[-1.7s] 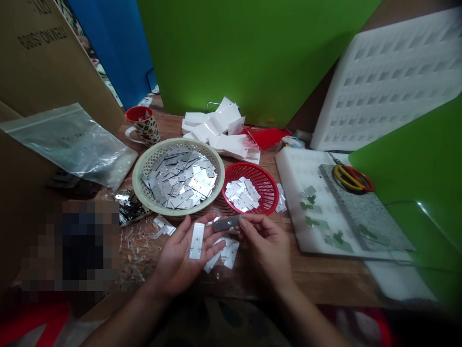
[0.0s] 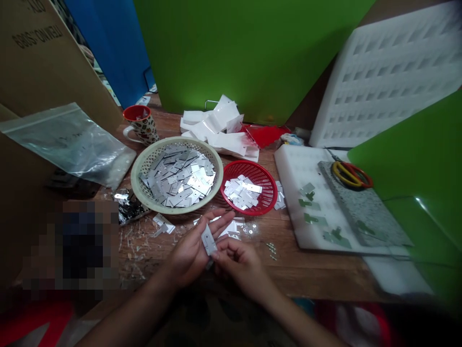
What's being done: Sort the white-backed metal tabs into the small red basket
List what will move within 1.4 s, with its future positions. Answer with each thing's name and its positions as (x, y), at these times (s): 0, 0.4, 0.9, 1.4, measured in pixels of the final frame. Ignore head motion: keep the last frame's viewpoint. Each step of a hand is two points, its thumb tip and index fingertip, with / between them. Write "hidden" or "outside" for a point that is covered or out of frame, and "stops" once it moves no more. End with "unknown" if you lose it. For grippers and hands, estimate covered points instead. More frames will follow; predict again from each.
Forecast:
white-backed metal tab: (209, 240) (230, 216) (223, 231) (222, 233)
left hand: (205, 215)/(221, 209) (214, 218)/(218, 211) (218, 224)/(216, 217) (216, 224)/(216, 216)
right hand: (213, 250)/(214, 256) (237, 226)/(235, 233) (243, 236)/(238, 223) (234, 230)/(234, 238)

